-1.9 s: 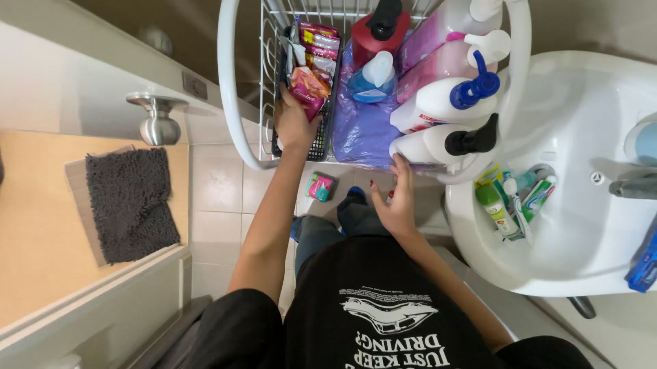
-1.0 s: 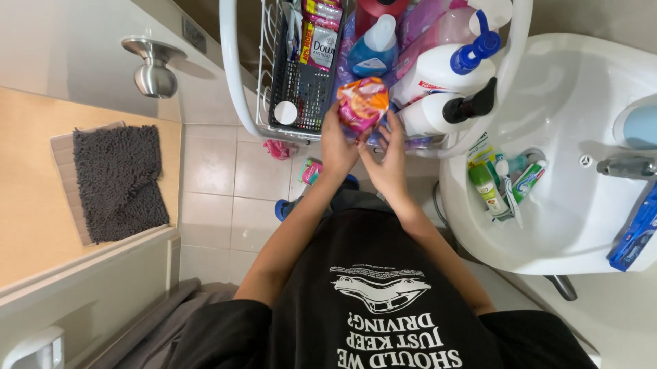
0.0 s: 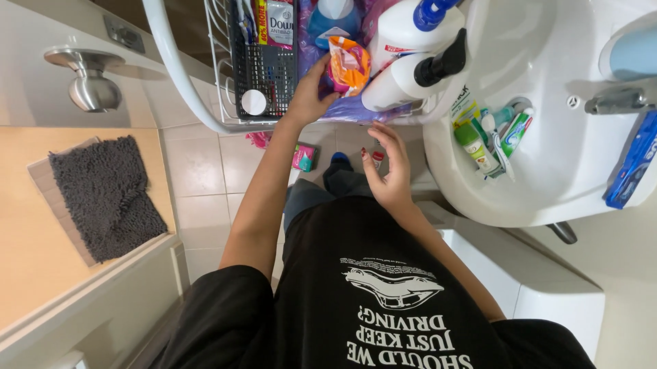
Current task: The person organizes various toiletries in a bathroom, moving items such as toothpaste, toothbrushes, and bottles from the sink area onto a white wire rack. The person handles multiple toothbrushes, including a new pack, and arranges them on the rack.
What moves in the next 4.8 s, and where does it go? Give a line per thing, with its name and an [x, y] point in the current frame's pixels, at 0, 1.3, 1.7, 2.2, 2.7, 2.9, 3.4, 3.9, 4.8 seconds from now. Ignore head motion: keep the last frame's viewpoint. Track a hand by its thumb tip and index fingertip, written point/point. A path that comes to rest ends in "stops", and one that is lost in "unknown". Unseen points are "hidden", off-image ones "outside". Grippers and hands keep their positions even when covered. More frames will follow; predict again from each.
small green-capped bottle: [475, 148] [478, 133] [371, 166] [292, 93] [293, 59] [293, 56] [292, 64] [316, 58] [316, 58]
large green and red Colgate tube: [515, 134] [515, 134] [515, 134] [515, 134] [515, 134] [515, 134] [515, 134] [515, 134] [536, 116]
left hand: [340, 96]/[329, 52] [357, 134]/[349, 105] [385, 179]/[379, 142] [310, 102]/[295, 73] [307, 69]/[291, 41] [304, 67]/[286, 41] [304, 76]/[282, 46] [308, 104]/[274, 67] [377, 158]/[378, 128]
right hand: [365, 154]/[370, 131] [466, 152]/[486, 139] [371, 182]/[373, 158] [321, 186]/[318, 153] [324, 206]/[321, 175] [324, 203]/[321, 173] [329, 199]/[328, 170] [431, 149]/[431, 142] [496, 120]/[520, 90]

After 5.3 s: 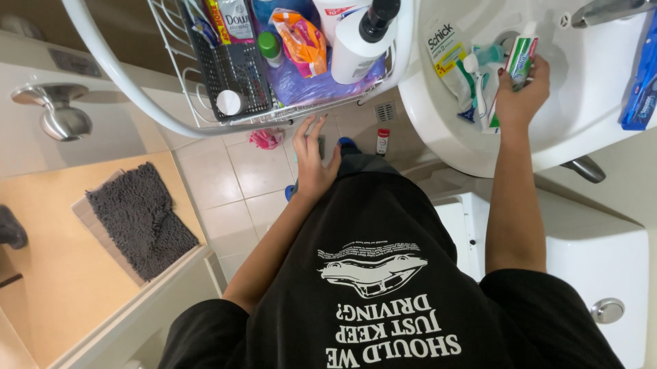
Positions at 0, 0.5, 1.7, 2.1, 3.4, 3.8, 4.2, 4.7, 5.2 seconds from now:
large green and red Colgate tube: [520, 58] [360, 143] [264, 235] [270, 233] [482, 130] hidden hidden hidden hidden
left hand: [338, 147]/[323, 119] [362, 187]/[355, 154] [277, 256]/[285, 247] [284, 251]/[287, 236] [294, 224]/[297, 201] [288, 190]/[293, 178] [311, 121]/[317, 110] [322, 77]/[328, 55] [335, 37]/[327, 24]
right hand: [501, 74]/[528, 58] [355, 157]/[359, 128] [259, 236]/[256, 235] [267, 240]/[266, 232] [484, 116]/[497, 110] unknown

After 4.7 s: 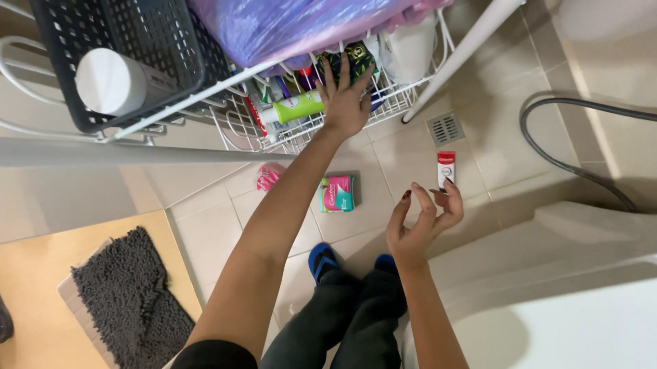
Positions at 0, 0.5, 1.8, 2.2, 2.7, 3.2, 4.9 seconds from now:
white toilet paper roll: hidden hidden [358, 169] [387, 208] [365, 279] [319, 278] hidden
left hand: [366, 101]/[372, 67] [379, 42]/[365, 26] [331, 187]/[319, 135] [325, 258]/[323, 203] [310, 271]/[334, 255] [275, 279]/[324, 256] unknown
right hand: [410, 199]/[415, 187] [401, 189]/[406, 176] [384, 209]/[418, 167] [370, 243]/[426, 212] [347, 307]/[409, 302] [322, 310]/[358, 273] [359, 229]/[382, 199]

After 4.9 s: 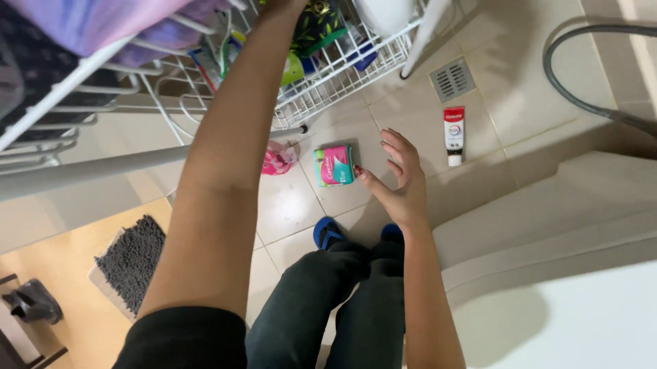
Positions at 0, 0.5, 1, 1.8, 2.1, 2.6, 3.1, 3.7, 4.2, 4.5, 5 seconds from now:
small red and white Colgate tube: [454, 134] [454, 134] [463, 140] [440, 185] [399, 197] [211, 360] hidden hidden outside outside outside
right hand: [360, 174]/[386, 132] [436, 154]/[443, 153] [434, 183]/[458, 163] [422, 189]/[423, 189] [411, 214]/[414, 208] [305, 363]/[325, 307] outside outside outside outside outside

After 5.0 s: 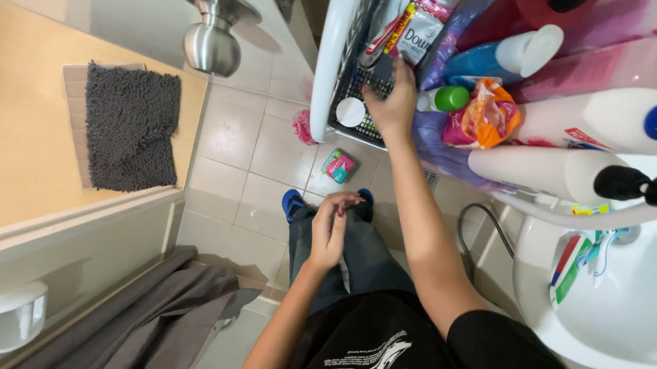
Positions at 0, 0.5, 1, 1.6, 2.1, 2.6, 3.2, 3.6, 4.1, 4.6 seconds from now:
small green-capped bottle: [443, 99] [443, 99] [436, 79] [383, 61] [399, 53] [391, 51] [391, 63] stops
large green and red Colgate tube: [567, 269] [567, 269] [567, 269] [567, 269] [567, 269] [567, 269] [558, 240] [569, 338] [433, 195] [366, 166]
left hand: [345, 209]/[352, 198] [375, 190]/[378, 179] [432, 98]/[436, 59] [390, 75]/[379, 41] [408, 63]/[399, 34] [405, 63]/[382, 38] [464, 177]/[461, 147] [517, 286]/[555, 269] [397, 230]/[396, 198] [349, 203]/[373, 194]
right hand: [366, 89]/[398, 56] [398, 198]/[414, 171] [419, 218]/[430, 200] [413, 212]/[417, 195] [442, 217]/[442, 197] [536, 240]/[535, 221] [551, 236]/[573, 228] [567, 330]/[556, 286] [467, 217]/[449, 185] [370, 141]/[367, 125]

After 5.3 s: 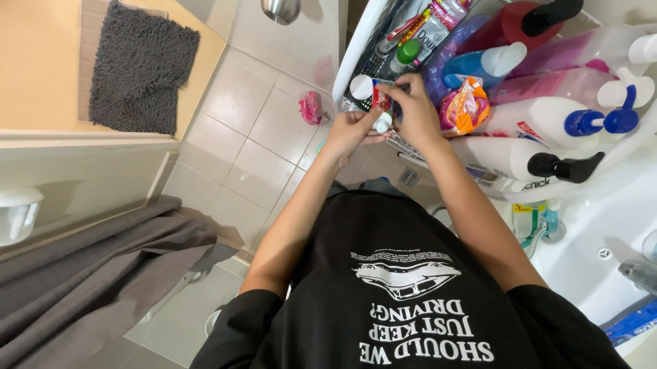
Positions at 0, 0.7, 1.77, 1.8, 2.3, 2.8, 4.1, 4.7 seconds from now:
large green and red Colgate tube: [383, 105] [382, 66] [383, 46] [384, 47] [381, 49] [388, 40] stops
small teal bottle with white cap: [552, 219] [552, 219] [552, 219] [552, 219] [552, 219] [552, 219] [573, 209] [570, 209]
left hand: [378, 106]/[386, 120] [341, 132]/[350, 131] [337, 150]/[344, 149] [336, 150]/[343, 149] [332, 154]/[338, 150] [352, 155]/[356, 152] [518, 206]/[510, 213] [512, 194]/[519, 199]
right hand: [390, 116]/[382, 86] [372, 79]/[378, 59] [381, 53]/[390, 32] [381, 54]/[389, 32] [374, 65]/[391, 32] [393, 99]/[404, 72] [567, 217]/[580, 210] [557, 215]/[573, 197]

